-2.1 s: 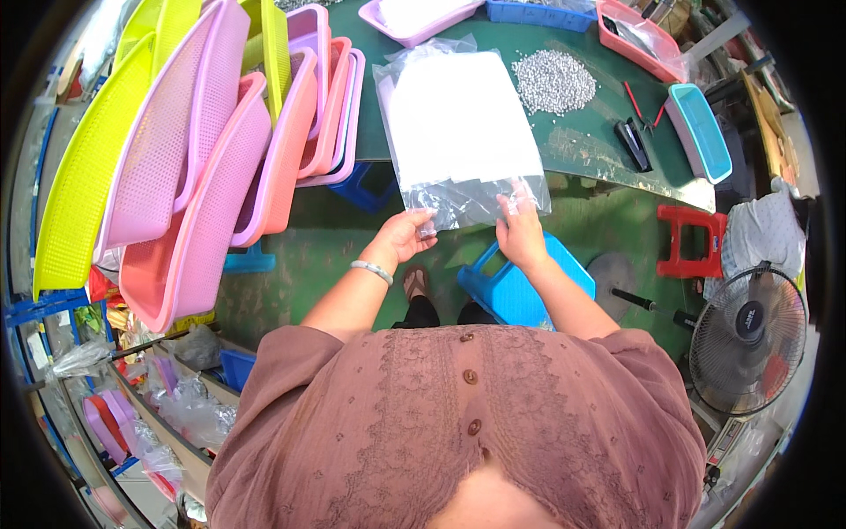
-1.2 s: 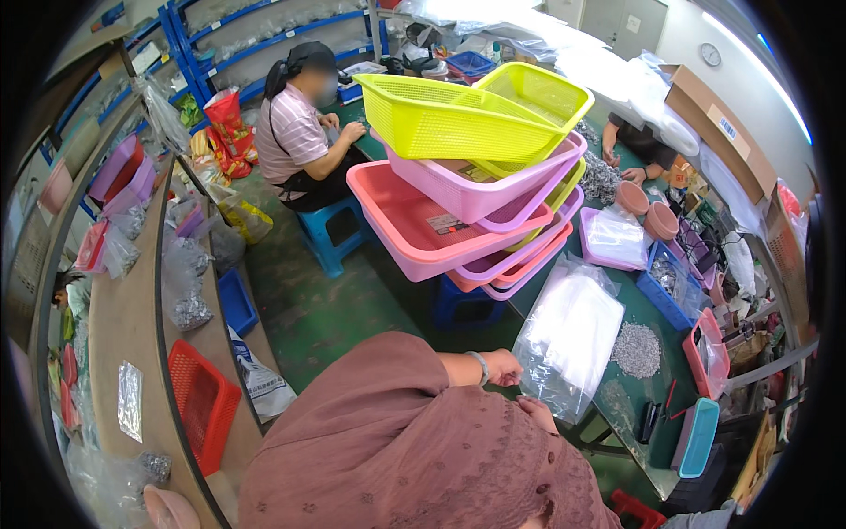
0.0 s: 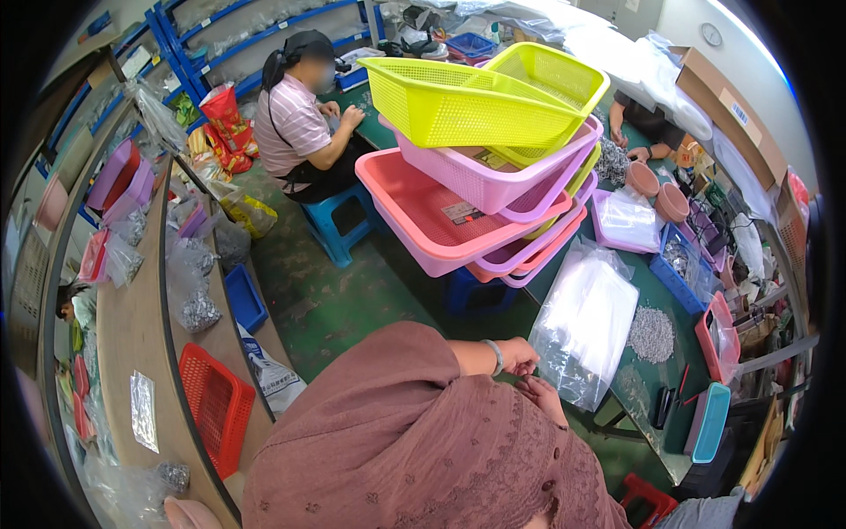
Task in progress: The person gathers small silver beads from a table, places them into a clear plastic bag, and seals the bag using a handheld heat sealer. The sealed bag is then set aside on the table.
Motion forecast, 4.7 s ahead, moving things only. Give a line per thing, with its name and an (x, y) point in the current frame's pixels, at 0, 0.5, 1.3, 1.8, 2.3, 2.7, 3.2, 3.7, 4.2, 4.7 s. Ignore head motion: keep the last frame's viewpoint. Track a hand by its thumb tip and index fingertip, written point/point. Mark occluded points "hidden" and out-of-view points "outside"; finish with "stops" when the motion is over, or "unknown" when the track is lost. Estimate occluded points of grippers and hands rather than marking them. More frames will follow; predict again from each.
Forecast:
left hand: (539, 359)/(536, 365) (540, 357)/(535, 363) (525, 328)/(530, 342) (528, 354)/(527, 356) (534, 331)/(538, 348) (544, 351)/(543, 352) (542, 352)/(540, 351) (544, 351)/(543, 350) (547, 346)/(545, 352) (553, 344)/(552, 351)
right hand: (532, 379)/(526, 377) (533, 375)/(525, 372) (542, 362)/(539, 359) (536, 385)/(543, 383) (543, 360)/(540, 361) (544, 368)/(550, 365) (551, 364)/(551, 362) (553, 359)/(551, 358) stops

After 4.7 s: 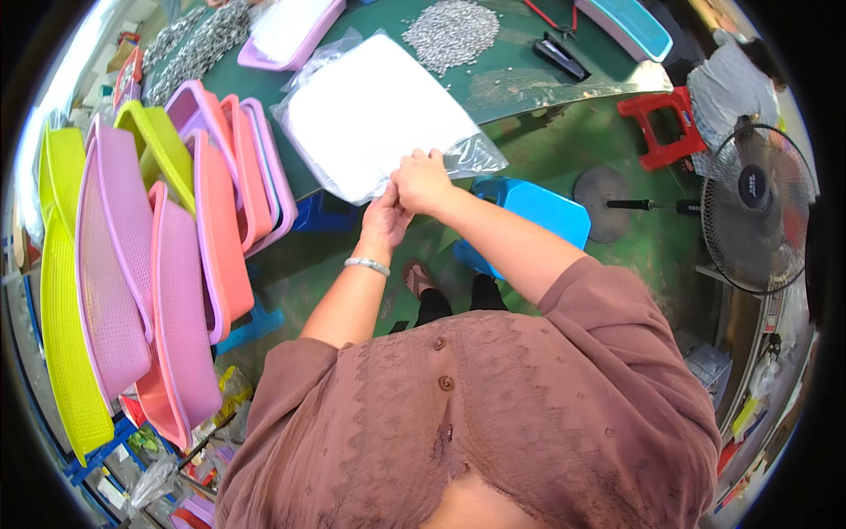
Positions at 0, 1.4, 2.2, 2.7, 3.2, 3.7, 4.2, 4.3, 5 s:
clear plastic bag with white contents: (381, 119) (374, 119) (378, 128) (378, 128) (374, 126) (374, 125) (374, 125) (374, 125) (372, 134)
black stapler-style sealer: (562, 57) (562, 57) (566, 71) (422, 234) (413, 223) (412, 221) (414, 216) (414, 218) (508, 186)
left hand: (389, 180)/(402, 179) (383, 193)/(384, 195) (385, 197)/(388, 200) (389, 197)/(387, 198) (394, 196)/(392, 197) (394, 198)/(393, 199) (381, 195)/(382, 200) (374, 190)/(377, 195) (370, 220)/(320, 207)
right hand: (403, 193)/(402, 189) (449, 163)/(448, 161) (557, 71)/(566, 66) (416, 233)/(416, 222) (406, 217)/(406, 209) (404, 210)/(404, 211) (404, 205)/(405, 206) (405, 207)/(405, 208) (513, 197)/(503, 174)

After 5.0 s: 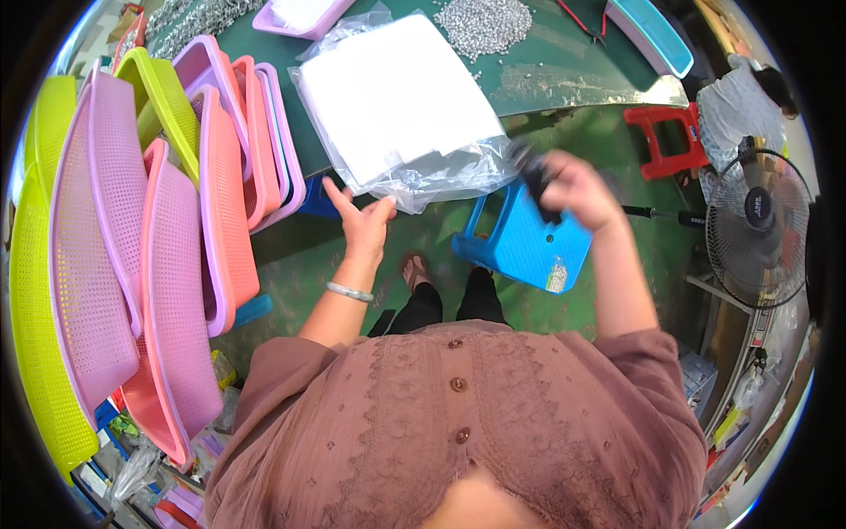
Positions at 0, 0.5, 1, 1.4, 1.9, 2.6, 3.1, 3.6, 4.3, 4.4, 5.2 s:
clear plastic bag with white contents: (400, 111) (406, 124) (407, 128) (407, 127) (406, 122) (407, 121) (404, 121) (404, 118) (408, 111) stops
black stapler-style sealer: (538, 183) (593, 76) stops
left hand: (389, 201)/(333, 182) (373, 215)/(377, 208) (377, 223)/(375, 221) (388, 219)/(381, 221) (392, 202)/(377, 212) (384, 203)/(361, 200) (393, 203)/(390, 193) (401, 212)/(404, 194) (407, 174)/(408, 181) stops
right hand: (546, 194)/(534, 170) (583, 69)/(604, 55) (429, 215)/(417, 199) (433, 194)/(425, 196) (420, 230)/(410, 213) (438, 195)/(436, 191) (438, 193)/(434, 188) (421, 196)/(418, 195) (429, 189)/(429, 184) (430, 188)/(429, 184) (578, 94)/(595, 80)

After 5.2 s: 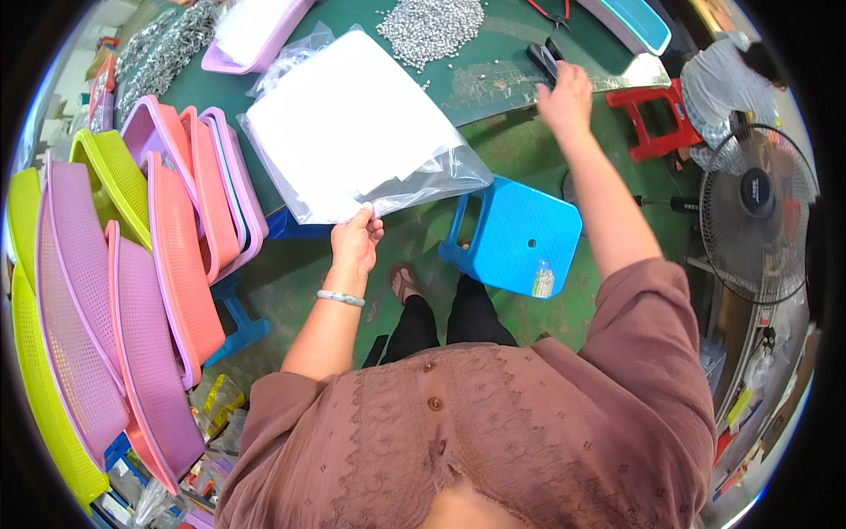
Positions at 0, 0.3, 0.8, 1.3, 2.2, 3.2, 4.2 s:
black stapler-style sealer: (549, 65) (549, 61) (467, 273) (400, 236) (412, 234) (398, 230) (400, 236)
left hand: (368, 203)/(370, 209) (365, 206)/(367, 212) (371, 202)/(372, 210) (375, 201)/(378, 209) (383, 200)/(383, 206) (378, 196)/(380, 202) (374, 212)/(393, 217)
right hand: (538, 86)/(554, 67) (544, 74)/(567, 57) (471, 273)/(462, 254) (396, 237)/(396, 231) (417, 220)/(402, 232) (394, 223)/(393, 226) (398, 235)/(394, 229)

